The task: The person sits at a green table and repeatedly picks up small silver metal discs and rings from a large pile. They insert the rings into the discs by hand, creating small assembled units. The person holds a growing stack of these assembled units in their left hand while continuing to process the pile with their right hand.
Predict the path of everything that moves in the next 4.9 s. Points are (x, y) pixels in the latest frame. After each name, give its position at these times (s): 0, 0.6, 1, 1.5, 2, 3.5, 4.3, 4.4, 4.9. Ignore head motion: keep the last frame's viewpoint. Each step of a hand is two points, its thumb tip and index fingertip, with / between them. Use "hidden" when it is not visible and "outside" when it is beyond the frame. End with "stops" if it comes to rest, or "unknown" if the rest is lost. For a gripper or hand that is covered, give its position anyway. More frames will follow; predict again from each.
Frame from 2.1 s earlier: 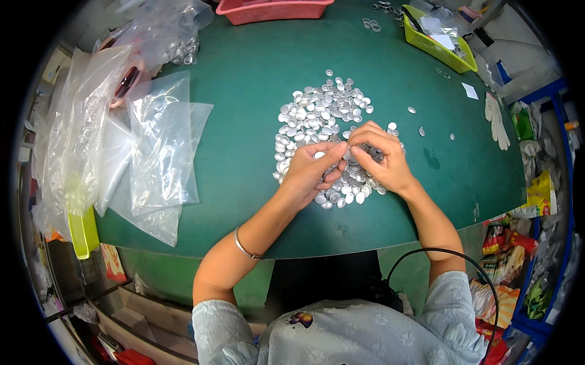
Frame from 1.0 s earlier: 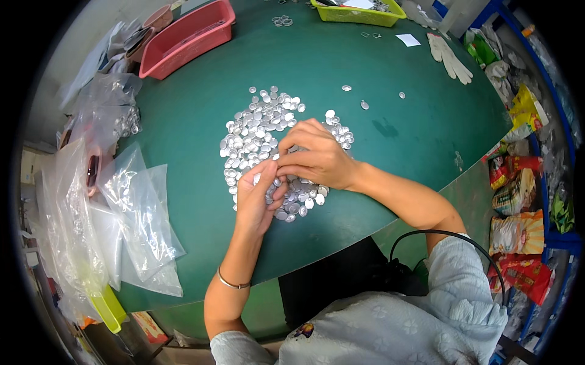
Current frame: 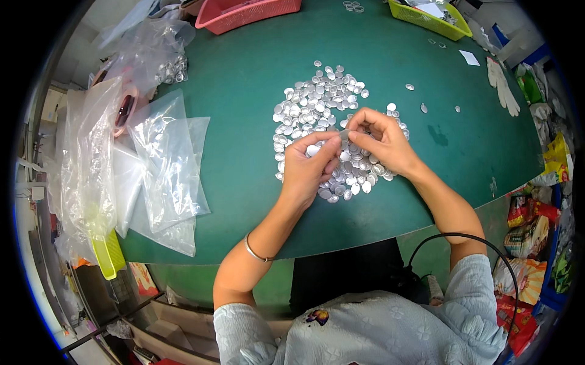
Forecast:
handful of silver discs: (317, 151) (314, 150) (320, 158) (323, 155) (323, 156) (358, 99) (360, 109) (360, 108) (361, 113)
silver oval disc: (409, 87) (409, 87) (409, 87) (409, 87) (409, 90) (420, 55) (428, 58) (429, 57) (431, 63)
left hand: (334, 139)/(341, 139) (332, 141)/(337, 137) (319, 138)/(331, 136) (335, 152)/(342, 140) (338, 156)/(344, 148) (396, 80)/(401, 83) (402, 97)/(409, 95) stops
right hand: (349, 138)/(351, 135) (343, 151)/(343, 144) (428, 113)/(432, 105) (422, 110)/(419, 100) (409, 95)/(410, 90) (420, 70)/(404, 55) (427, 61)/(397, 63) (430, 59)/(399, 62) (429, 64)/(398, 68)

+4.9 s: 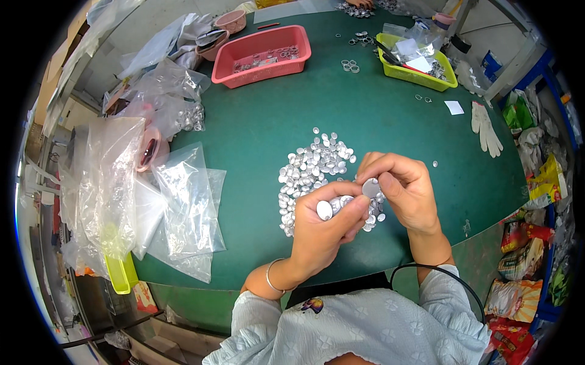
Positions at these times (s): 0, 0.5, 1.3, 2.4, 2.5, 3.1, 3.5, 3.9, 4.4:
silver oval disc: (371, 188) (369, 193) (366, 196) (370, 200) (373, 201) (371, 197) stops
left hand: (360, 199)/(366, 195) (363, 199)/(371, 190) (364, 199)/(374, 188) (368, 207)/(379, 202) (367, 208)/(377, 205) (364, 210)/(368, 209) (363, 210)/(369, 205) (359, 207)/(370, 202) (359, 206)/(370, 201)
right hand: (378, 178)/(359, 178) (368, 196)/(362, 183) (362, 206)/(362, 184) (364, 210)/(367, 189) (368, 209)/(368, 188) (377, 195)/(360, 188) stops

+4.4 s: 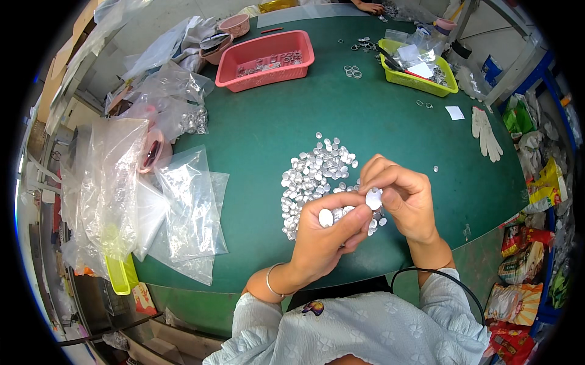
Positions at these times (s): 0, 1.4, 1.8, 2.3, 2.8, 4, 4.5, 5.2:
handful of silver discs: (335, 215) (344, 219) (333, 203) (338, 204) (340, 196) (328, 209) (354, 204) (355, 207)
silver oval disc: hidden hidden (402, 170) (401, 167) (374, 182) (420, 158) stops
silver oval disc: (435, 169) (435, 169) (435, 169) (435, 169) (435, 169) (434, 169) (411, 185) (394, 198)
left hand: (363, 209)/(373, 204) (348, 190)/(371, 198) (313, 168)/(343, 179) (332, 168)/(346, 180) (367, 191)/(370, 180) (332, 183)/(343, 186) (378, 206)/(380, 199) (383, 204)/(385, 204)
right hand: (378, 199)/(364, 192) (366, 216)/(368, 185) (435, 157)/(434, 152) (401, 167)/(402, 164) (378, 187)/(376, 171) (435, 172)/(436, 168) (415, 181)/(406, 181) (402, 198)/(392, 193)

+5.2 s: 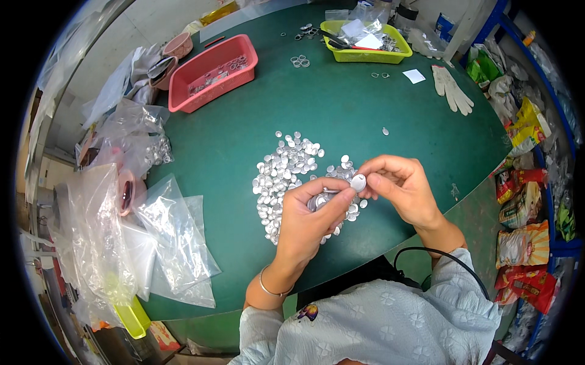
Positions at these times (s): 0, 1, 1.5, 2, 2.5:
left hand: (351, 191)/(353, 190) (353, 198)/(359, 197) (358, 203)/(361, 201) (359, 202)/(358, 203) (355, 200)/(359, 197)
right hand: (369, 180)/(357, 176) (365, 198)/(351, 176) (365, 196)/(347, 182) (367, 197)/(347, 184) (370, 194)/(351, 177)

